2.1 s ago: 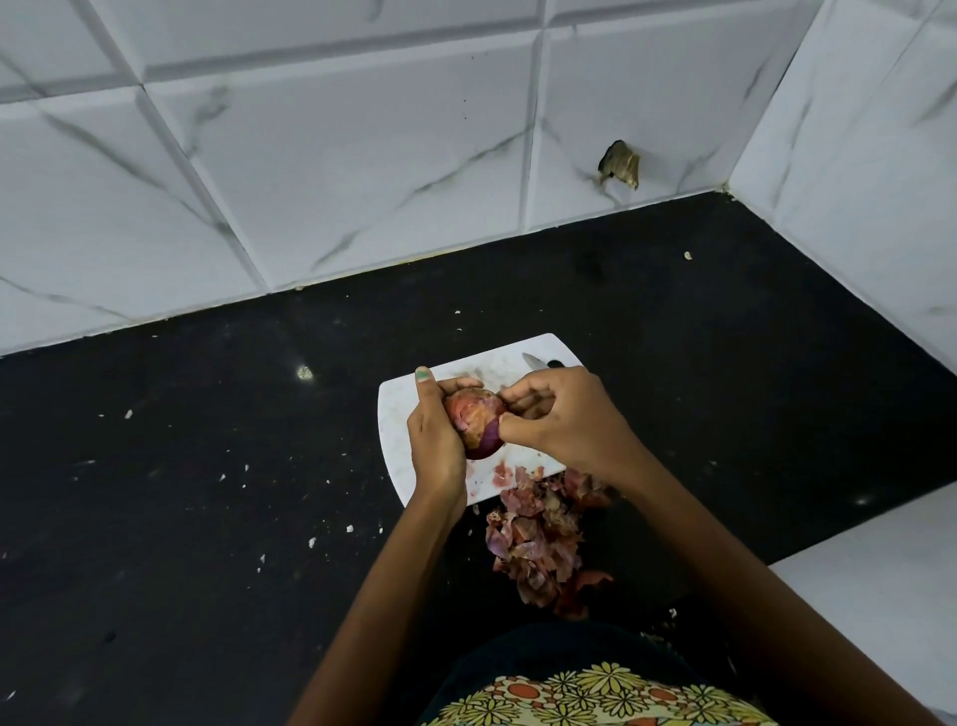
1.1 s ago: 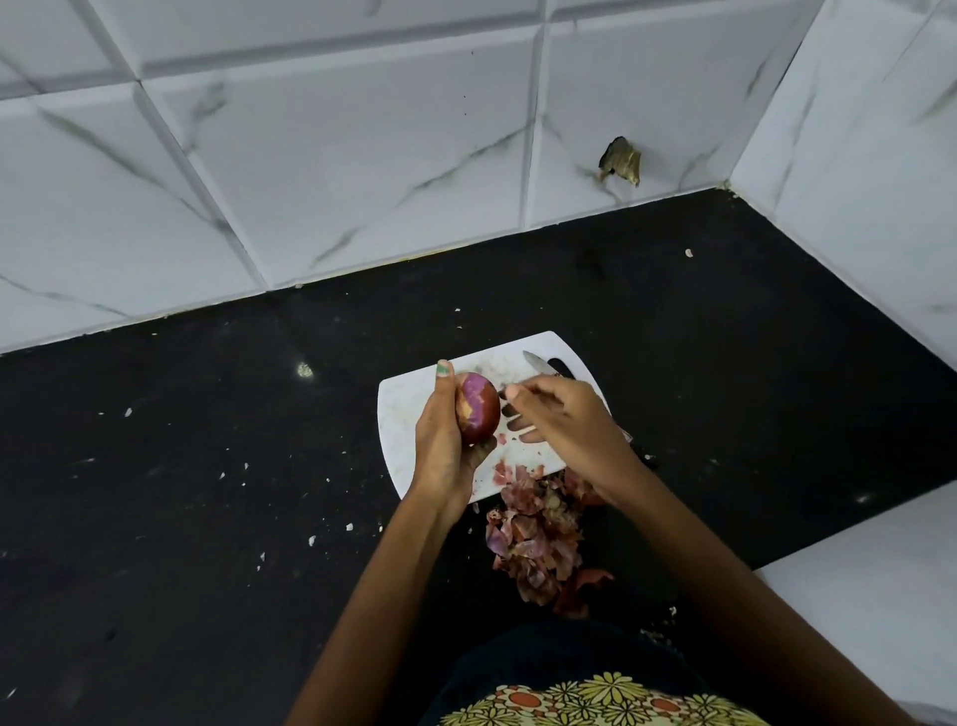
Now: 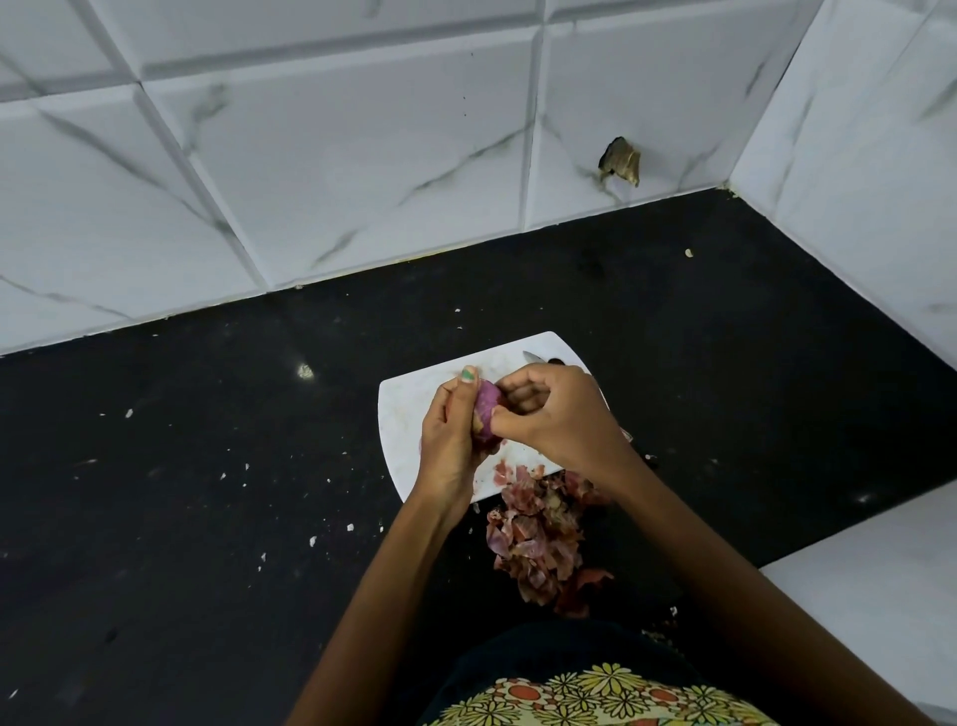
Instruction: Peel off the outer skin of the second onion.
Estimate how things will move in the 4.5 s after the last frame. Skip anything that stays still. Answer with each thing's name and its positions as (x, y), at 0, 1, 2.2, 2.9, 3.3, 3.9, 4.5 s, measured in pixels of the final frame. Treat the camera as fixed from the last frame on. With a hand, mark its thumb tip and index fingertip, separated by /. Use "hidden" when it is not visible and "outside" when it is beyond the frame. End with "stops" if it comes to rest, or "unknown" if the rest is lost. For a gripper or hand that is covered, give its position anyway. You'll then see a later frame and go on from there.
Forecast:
left hand: (472, 367)/(488, 398) (462, 368)/(488, 389) (440, 368)/(488, 380) (461, 371)/(484, 402) (453, 369)/(485, 390) (447, 370)/(489, 396) (456, 371)/(479, 396)
right hand: (486, 415)/(491, 394) (492, 416)/(490, 395) (528, 396)/(527, 402) (482, 421)/(490, 400) (495, 393)/(495, 389) (525, 407)/(531, 409) (483, 416)/(489, 391)

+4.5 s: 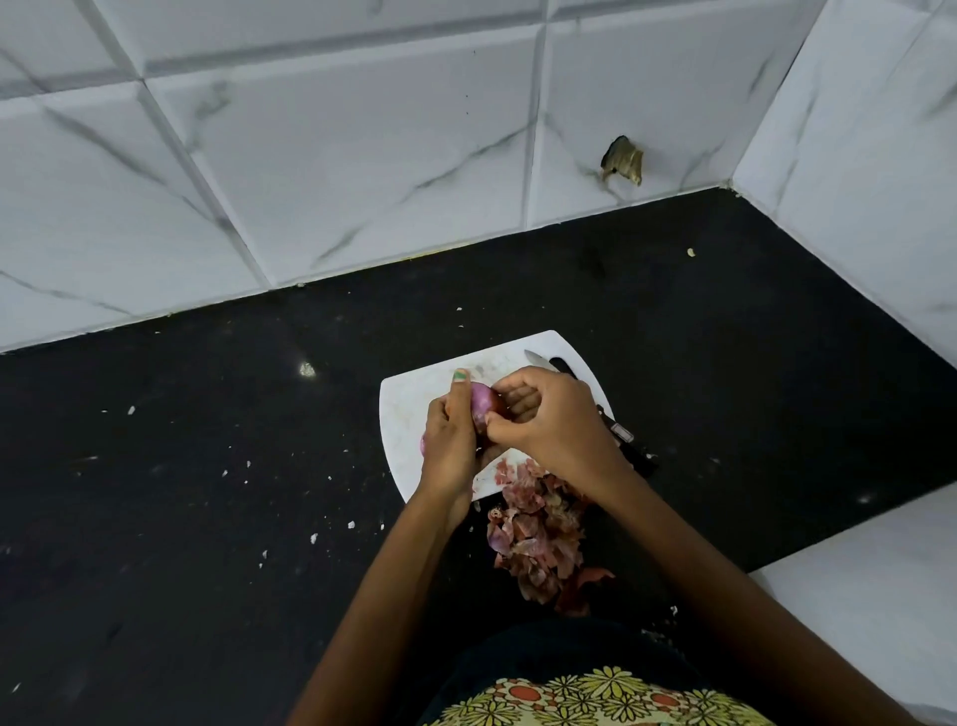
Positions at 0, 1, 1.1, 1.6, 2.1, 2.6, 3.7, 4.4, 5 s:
right hand: (484, 415)/(490, 390) (487, 411)/(492, 392) (491, 408)/(494, 393) (491, 415)/(496, 401) (484, 412)/(493, 390) (504, 388)/(499, 388) (524, 425)/(520, 434) (491, 418)/(494, 409) (499, 411)/(496, 392)

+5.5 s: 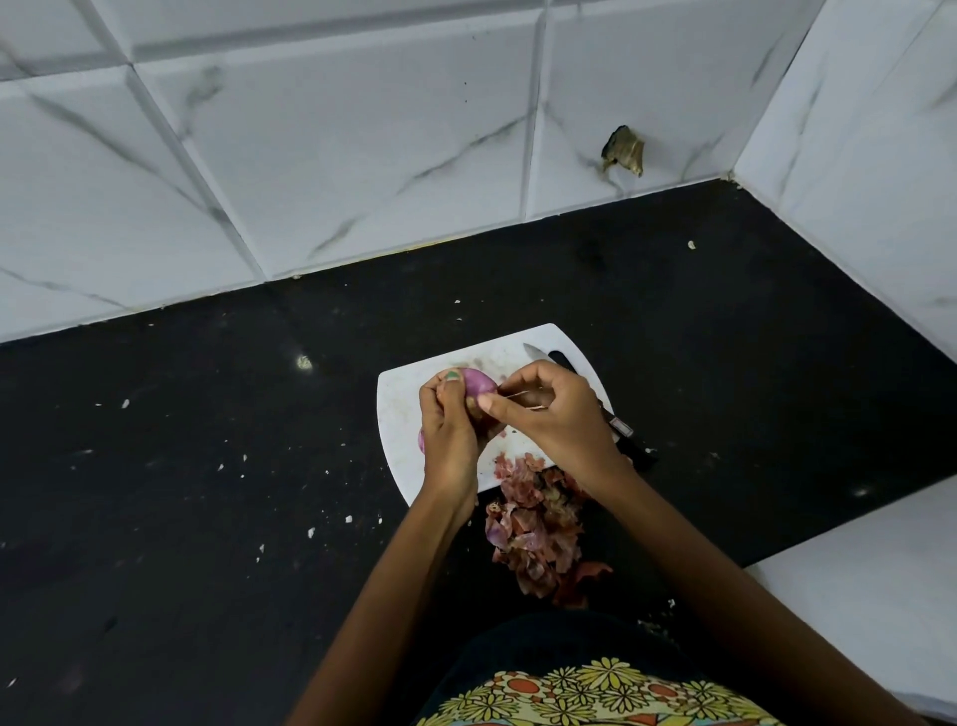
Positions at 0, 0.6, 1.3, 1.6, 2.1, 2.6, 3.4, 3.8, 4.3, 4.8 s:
left hand: (455, 376)/(468, 376) (450, 371)/(477, 378) (465, 382)/(483, 381) (466, 387)/(486, 386) (458, 382)/(471, 377) (451, 381)/(479, 377) (455, 380)/(488, 383) (445, 374)/(481, 380) (446, 375)/(477, 378) (438, 377)/(467, 384)
right hand: (485, 396)/(499, 388) (516, 382)/(518, 383) (514, 371)/(511, 385) (499, 401)/(503, 386) (516, 391)/(509, 382) (528, 389)/(537, 396) (492, 408)/(495, 378) (481, 403)/(491, 374) (508, 399)/(500, 380) (484, 402)/(499, 381)

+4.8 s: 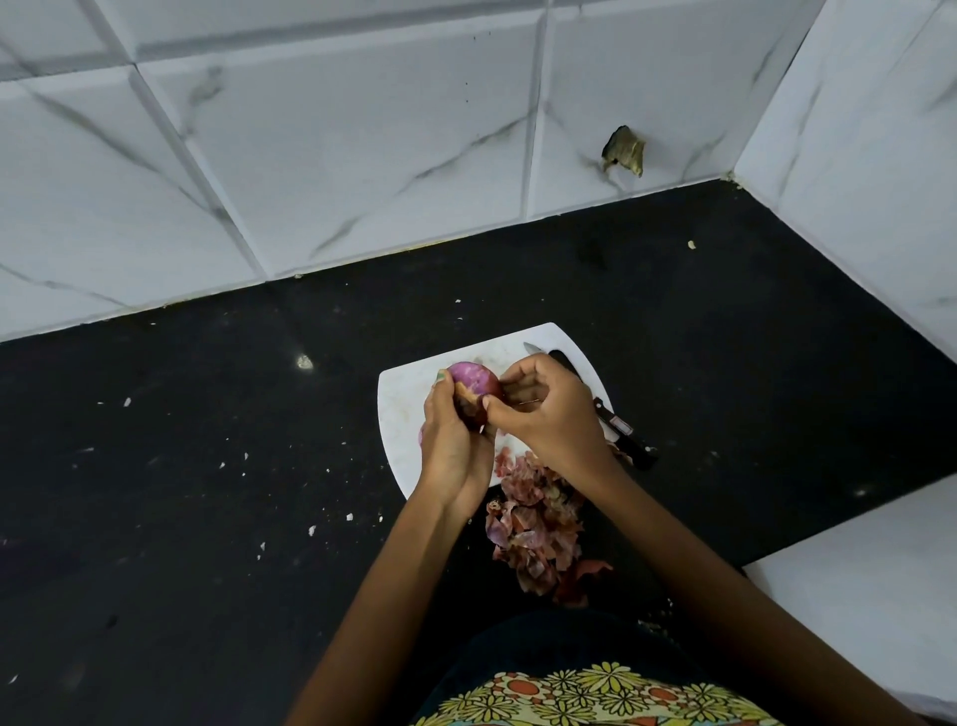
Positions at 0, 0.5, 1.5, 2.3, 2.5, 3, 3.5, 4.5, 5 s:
left hand: (439, 375)/(467, 382) (449, 375)/(473, 379) (463, 362)/(472, 383) (456, 373)/(479, 398) (452, 369)/(478, 387) (460, 371)/(477, 397) (464, 373)/(481, 388) (474, 368)/(489, 384) (451, 367)/(479, 378)
right hand: (484, 400)/(499, 379) (489, 394)/(493, 379) (484, 412)/(487, 392) (498, 404)/(492, 397) (489, 409)/(488, 393) (497, 412)/(491, 404) (538, 420)/(524, 423) (483, 398)/(491, 396) (528, 398)/(532, 399)

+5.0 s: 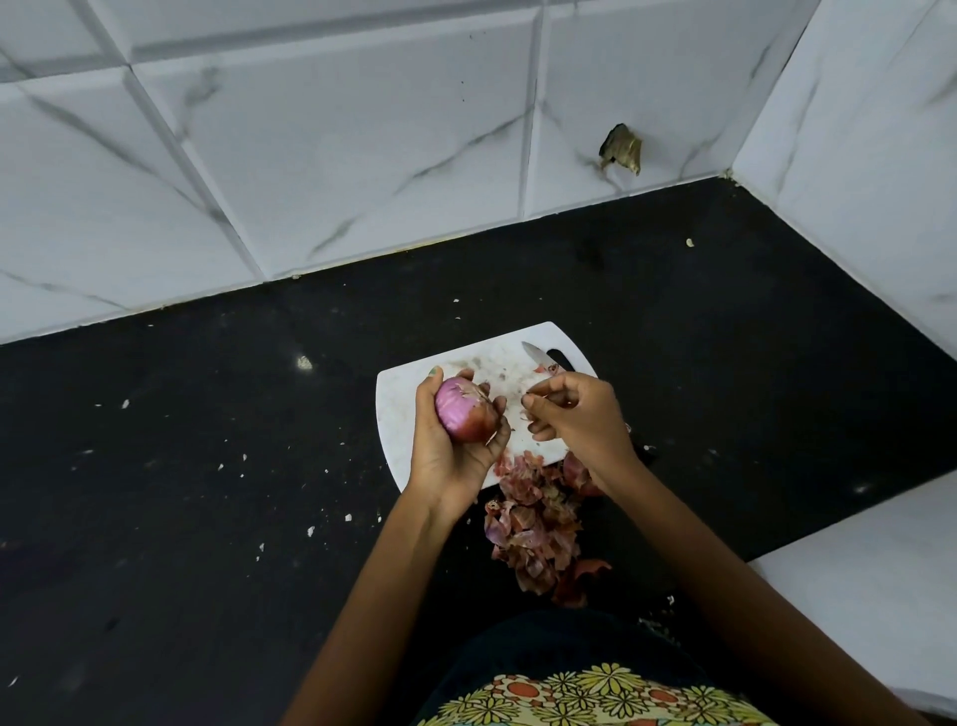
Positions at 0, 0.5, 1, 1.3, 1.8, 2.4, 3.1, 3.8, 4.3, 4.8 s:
large red onion: (467, 410) (481, 403) (477, 402) (479, 408) (466, 396) (471, 399) (484, 389) (469, 388) (461, 375) (449, 386)
left hand: (448, 367)/(477, 378) (466, 380)/(488, 383) (458, 365)/(490, 383) (459, 370)/(493, 390) (437, 366)/(493, 391) (434, 373)/(491, 393) (456, 371)/(504, 384) (437, 363)/(492, 379) (435, 363)/(487, 381) (430, 379)/(483, 388)
right hand: (526, 398)/(531, 398) (527, 389)/(512, 382) (490, 408)/(486, 395) (498, 400)/(496, 404) (543, 387)/(537, 386) (488, 392)/(486, 372) (512, 399)/(498, 363) (484, 400)/(498, 388) (505, 424)/(513, 402) (514, 407)/(504, 408)

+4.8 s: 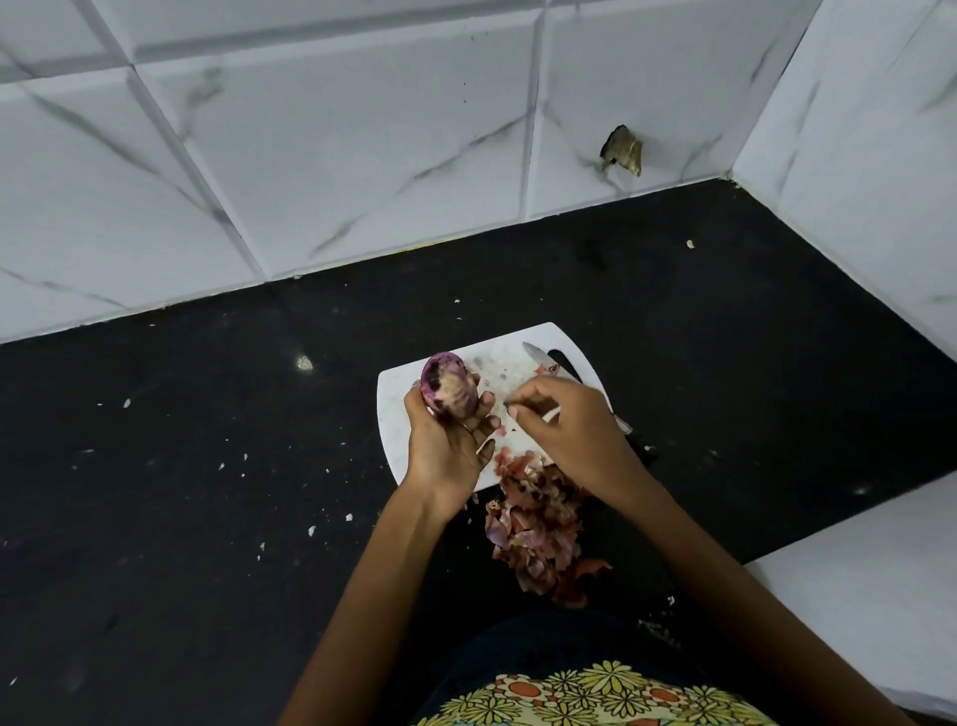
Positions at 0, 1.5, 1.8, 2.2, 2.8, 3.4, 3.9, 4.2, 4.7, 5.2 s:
large red onion: (450, 386) (486, 403) (486, 407) (491, 410) (507, 413) (498, 411) (497, 413) (499, 415) (489, 419) (489, 405)
left hand: (432, 379)/(484, 388) (459, 384)/(519, 395) (462, 386)/(522, 400) (467, 390)/(523, 407) (478, 386)/(515, 410) (458, 384)/(526, 405) (458, 385)/(523, 404) (463, 384)/(525, 404) (492, 408)/(534, 438) (456, 380)/(517, 414)
right hand: (515, 407)/(505, 408) (472, 411)/(476, 371) (481, 390)/(482, 375) (501, 367)/(487, 372) (505, 407)/(504, 382) (518, 391)/(503, 377) (488, 409)/(500, 381) (513, 382)/(512, 387) (510, 383)/(494, 373) (545, 384)/(536, 383)

